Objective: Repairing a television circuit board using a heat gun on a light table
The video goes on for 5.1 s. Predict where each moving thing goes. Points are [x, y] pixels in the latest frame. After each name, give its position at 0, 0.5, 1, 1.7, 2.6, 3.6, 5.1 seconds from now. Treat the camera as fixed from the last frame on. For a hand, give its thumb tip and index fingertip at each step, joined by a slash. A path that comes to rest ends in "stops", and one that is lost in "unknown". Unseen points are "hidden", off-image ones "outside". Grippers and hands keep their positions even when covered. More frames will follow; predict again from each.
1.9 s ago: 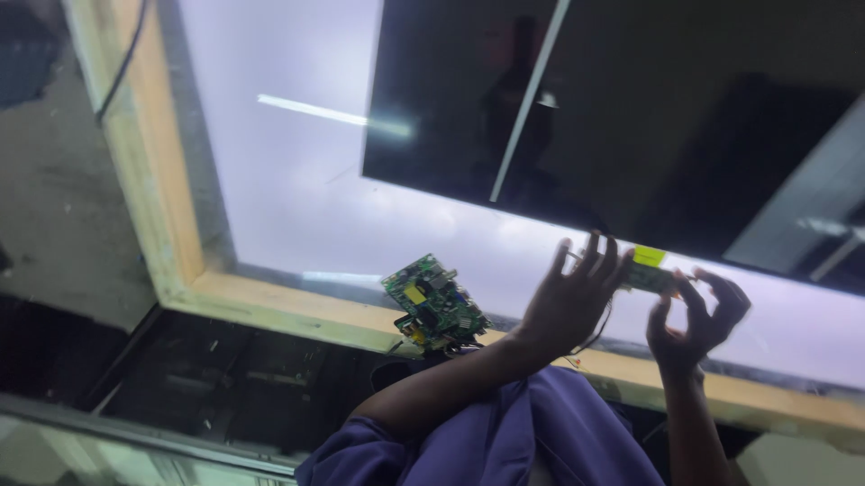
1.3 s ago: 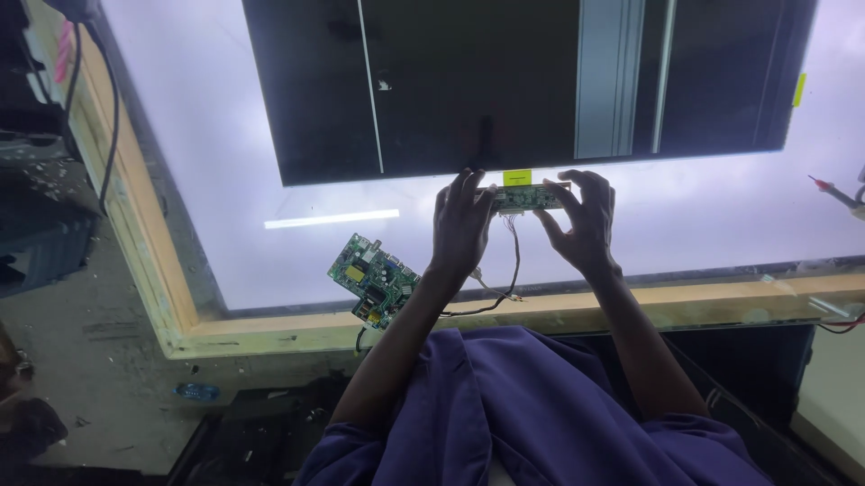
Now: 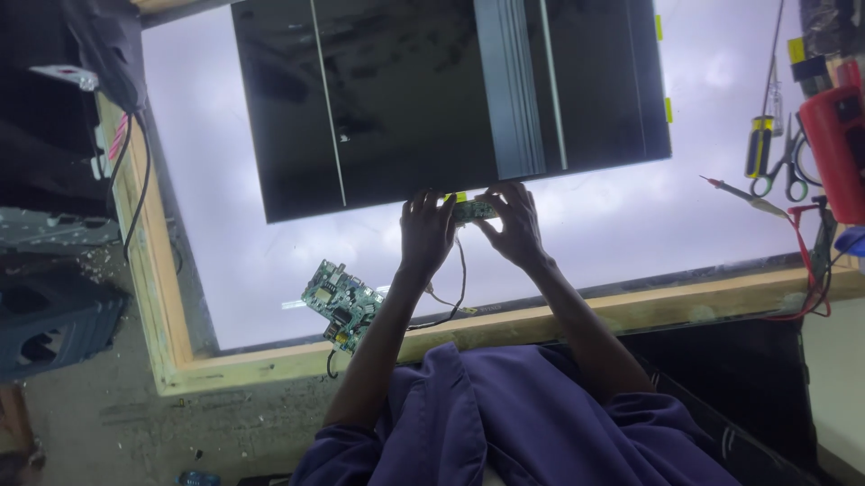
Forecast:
left hand: [449, 217]/[455, 198] [449, 223]/[456, 200] [447, 229]/[455, 202] [446, 233]/[458, 205] [437, 234]/[446, 213] [451, 226]/[457, 202] [456, 236]/[463, 195]

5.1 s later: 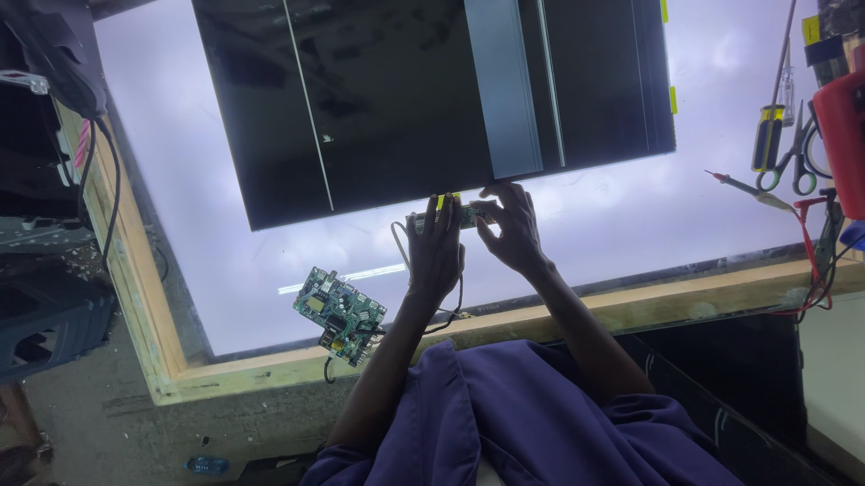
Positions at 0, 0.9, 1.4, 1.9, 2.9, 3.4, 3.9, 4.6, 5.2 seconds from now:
black LCD television panel: [439, 88] [439, 88] [439, 88] [439, 88] [439, 88] [439, 88] [496, 6] [438, 15] [409, 2]
narrow green driver board: [459, 217] [459, 216] [459, 217] [459, 218] [464, 216] [465, 218] [462, 218] [429, 172] [429, 172]
left hand: [451, 243]/[457, 201] [450, 241]/[454, 205] [450, 238]/[455, 205] [451, 239]/[459, 205] [453, 233]/[460, 197] [455, 234]/[461, 197] [439, 221]/[443, 182] [393, 153]/[369, 117] [384, 132]/[361, 95]
right hand: [478, 218]/[475, 208] [479, 218]/[476, 208] [479, 216]/[477, 206] [481, 218]/[478, 207] [681, 117]/[700, 87] [676, 116]/[697, 85] [597, 143]/[619, 99] [536, 128]/[557, 76] [525, 106]/[545, 52]

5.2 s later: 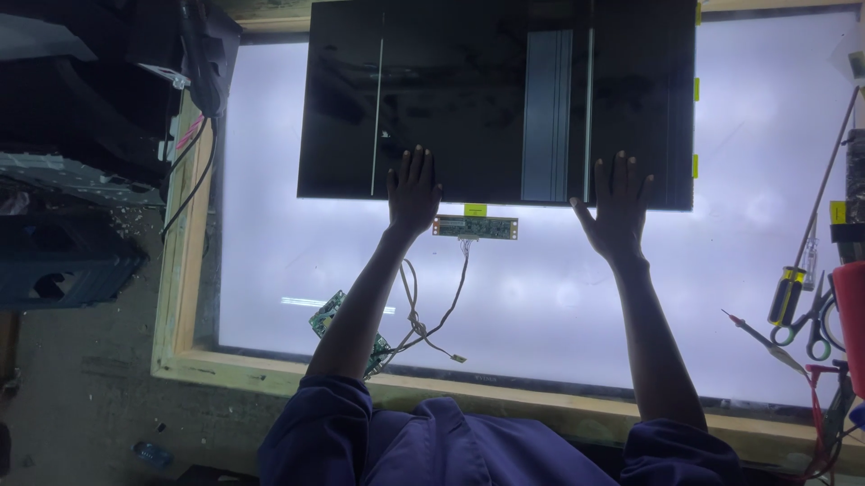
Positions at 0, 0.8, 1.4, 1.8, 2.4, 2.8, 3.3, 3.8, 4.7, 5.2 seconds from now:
black LCD television panel: [497, 97] [480, 131] stops
green TV main circuit board: [334, 320] [334, 320] [338, 341] [342, 341] [341, 341] [342, 339] [344, 340] [342, 334] [350, 330] [350, 330]
black power cord: hidden [292, 411] [296, 403] [294, 404] [311, 431] [319, 437] [299, 422] [262, 460] hidden hidden
left hand: [440, 187]/[431, 152] [303, 411]/[305, 398] [306, 402]/[309, 398] [306, 393]/[314, 391] [319, 389]/[321, 389] [316, 391]/[320, 392] [310, 402]/[316, 398] [263, 433]/[274, 432] unknown
right hand: [570, 200]/[599, 161] [426, 343]/[416, 335] [346, 337]/[350, 329] [348, 330]/[352, 326] [352, 324]/[359, 321] [356, 324]/[362, 321] [355, 324]/[361, 321] [355, 321]/[361, 317] [504, 450]/[503, 436] [682, 449]/[689, 436]

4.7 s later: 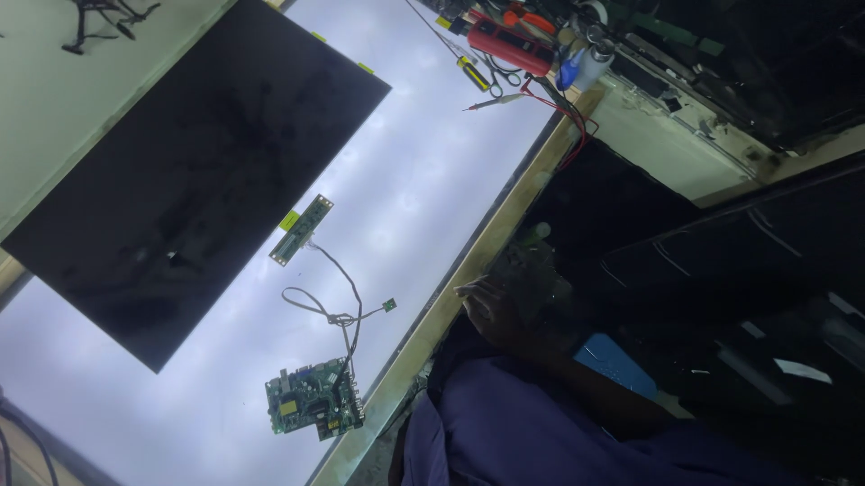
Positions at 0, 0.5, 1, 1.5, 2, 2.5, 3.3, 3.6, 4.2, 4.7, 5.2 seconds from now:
red multimeter: [511, 47] [511, 47] [511, 47] [511, 47] [484, 50] [473, 62] [468, 57] [476, 53] stops
small toothpick container: hidden [566, 39] [566, 39] [566, 39] [566, 39] [566, 39] [566, 39] [566, 39] [520, 99] [445, 195] [399, 294]
right hand: [464, 302]/[453, 296] [520, 179]/[514, 170] [533, 114]/[552, 89] [539, 100]/[552, 73] [503, 68]/[517, 36] [498, 51]/[514, 21] [479, 67]/[495, 32] [517, 45]/[523, 23] [558, 25]/[553, 15] [451, 212]/[432, 180] [405, 309]/[384, 281]

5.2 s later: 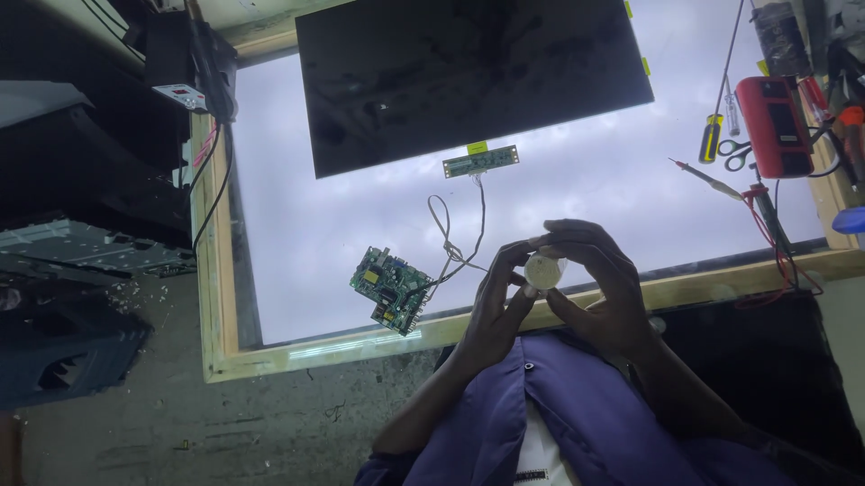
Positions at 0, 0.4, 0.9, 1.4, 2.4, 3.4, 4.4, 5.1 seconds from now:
small toothpick container: [542, 273] [546, 306] [581, 287] [579, 288] [578, 287] [578, 270] [809, 207] [810, 205]
wooden toothpick: hidden hidden hidden hidden hidden [538, 281] [538, 277] [563, 270]
left hand: [532, 280]/[534, 238] [512, 271]/[526, 289] [546, 292]/[549, 285] [531, 279]/[543, 279] [532, 281]/[540, 284] [533, 279]/[532, 291] [550, 274]/[552, 286] [563, 255]/[581, 265]
right hand: [539, 289]/[545, 254] [528, 310]/[536, 288] [559, 297]/[572, 277] [556, 295]/[565, 272] [568, 299]/[568, 273] [582, 269]/[573, 261] [791, 208]/[837, 200] [607, 266]/[606, 263]

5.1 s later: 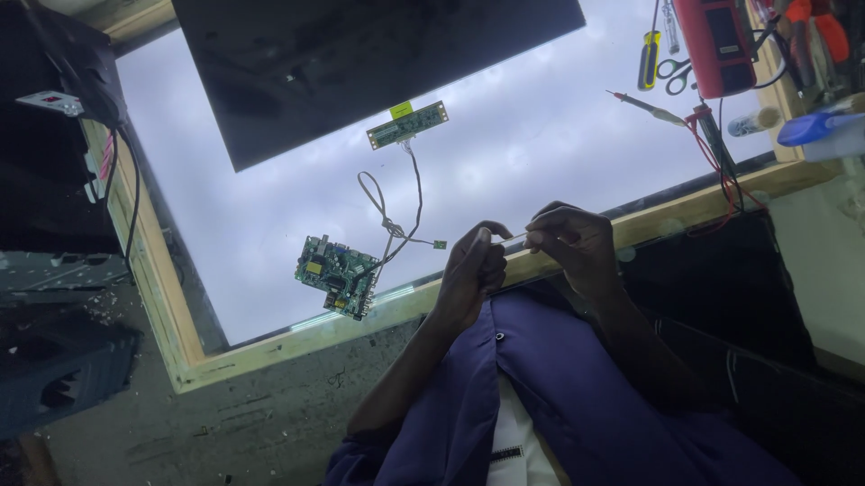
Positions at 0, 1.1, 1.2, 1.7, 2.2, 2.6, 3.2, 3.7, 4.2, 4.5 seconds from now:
wooden toothpick: [487, 244] [455, 257] [454, 258] [447, 264] [442, 269] [437, 273] [462, 268] [459, 203] [456, 149] [460, 147]
wooden toothpick: [515, 239] [555, 214] [640, 155] [828, 108] [842, 114] [811, 110] hidden hidden hidden hidden
left hand: [484, 230]/[506, 236] [445, 243]/[477, 216] [458, 254]/[473, 234] [446, 265]/[448, 264] [442, 265]/[445, 264] [439, 266]/[448, 261] [459, 248]/[474, 247] [417, 241]/[440, 257] [124, 109]/[147, 109] [109, 113]/[120, 104]
right hand: [530, 235]/[530, 231] [592, 204]/[587, 202] [673, 157]/[671, 159] [822, 100]/[816, 98] [835, 105]/[825, 107] [802, 108]/[812, 90] [459, 277]/[452, 267] [436, 266]/[429, 266] [467, 155]/[460, 154] [469, 149]/[463, 149]

